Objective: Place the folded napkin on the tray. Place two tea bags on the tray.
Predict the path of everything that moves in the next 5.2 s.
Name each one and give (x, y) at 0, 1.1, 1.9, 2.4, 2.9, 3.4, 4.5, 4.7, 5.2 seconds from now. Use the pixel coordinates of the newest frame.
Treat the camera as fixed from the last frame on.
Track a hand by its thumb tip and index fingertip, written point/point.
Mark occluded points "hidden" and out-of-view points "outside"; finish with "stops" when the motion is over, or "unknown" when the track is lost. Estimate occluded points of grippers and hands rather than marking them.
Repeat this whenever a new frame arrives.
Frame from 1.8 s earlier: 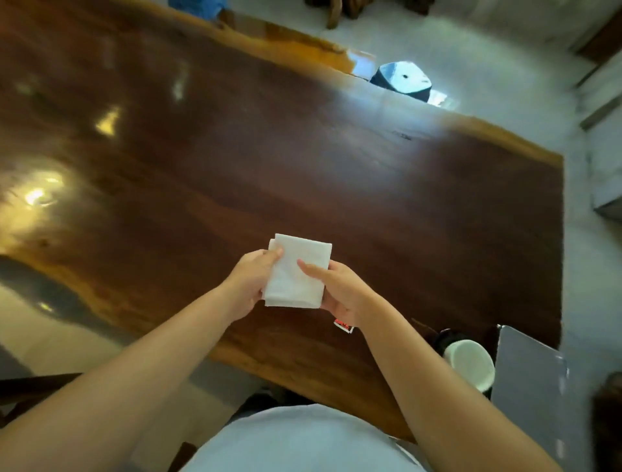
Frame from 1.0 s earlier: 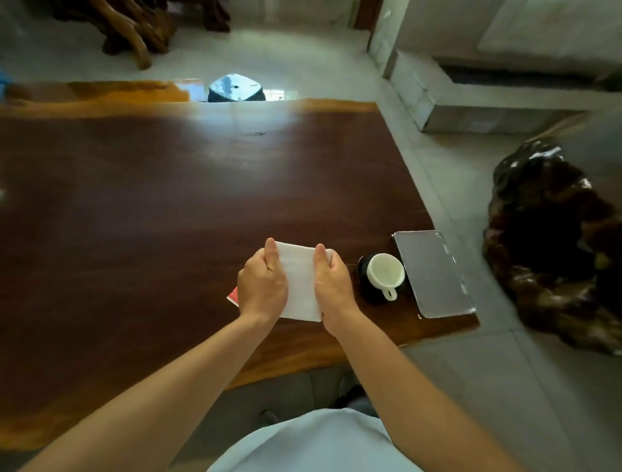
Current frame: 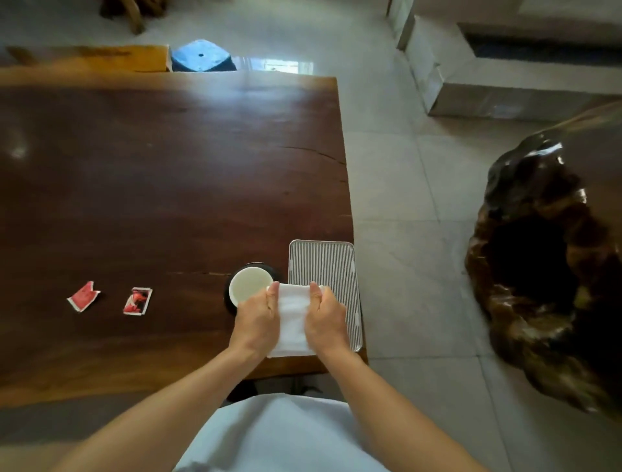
folded white napkin: (293, 319) (324, 283) (324, 259) stops
left hand: (272, 281)/(282, 299) (315, 293)/(313, 286) (306, 267)/(306, 258) (302, 271)/(301, 262) (294, 266)/(294, 263) (240, 292)/(239, 290) (73, 329)/(77, 326) (70, 324)/(75, 322) (58, 315)/(58, 313)
right hand: (313, 283)/(308, 295) (339, 293)/(338, 286) (343, 278)/(342, 263) (341, 276)/(341, 264) (335, 269)/(332, 265) (278, 284)/(271, 284) (156, 327)/(154, 329) (160, 326)/(159, 327) (132, 316)/(147, 297)

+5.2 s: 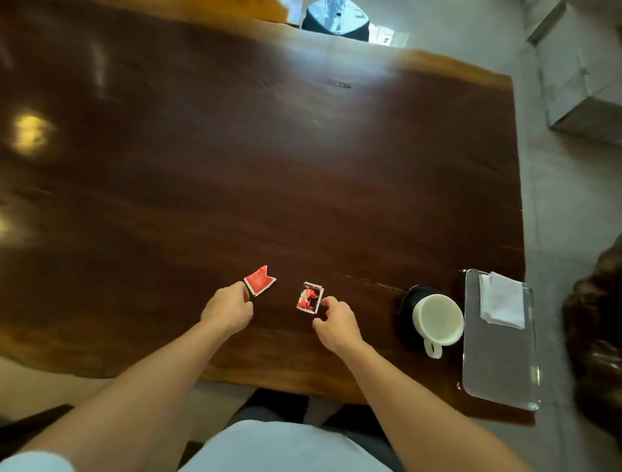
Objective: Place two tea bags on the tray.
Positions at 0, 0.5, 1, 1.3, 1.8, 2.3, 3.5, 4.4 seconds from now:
red and black tea bag packet: (259, 280) (266, 291) (283, 305) (313, 303) (328, 307) (373, 302) (504, 337) (490, 361)
red and black tea bag packet: (310, 298) (307, 311) (311, 316) (330, 320) (345, 326) (404, 317) (537, 348) (521, 369)
left hand: (248, 300)/(245, 297) (264, 292)/(257, 280) (287, 306)/(287, 296) (324, 294)/(319, 298) (330, 289)/(336, 289) (376, 289)/(379, 295) (520, 332)/(518, 334) (495, 374)/(501, 386)
right hand: (315, 318)/(323, 298) (307, 316)/(312, 295) (297, 296)/(304, 298) (316, 295)/(315, 299) (333, 300)/(332, 302) (399, 302)/(388, 307) (550, 357)/(545, 348) (530, 385)/(531, 379)

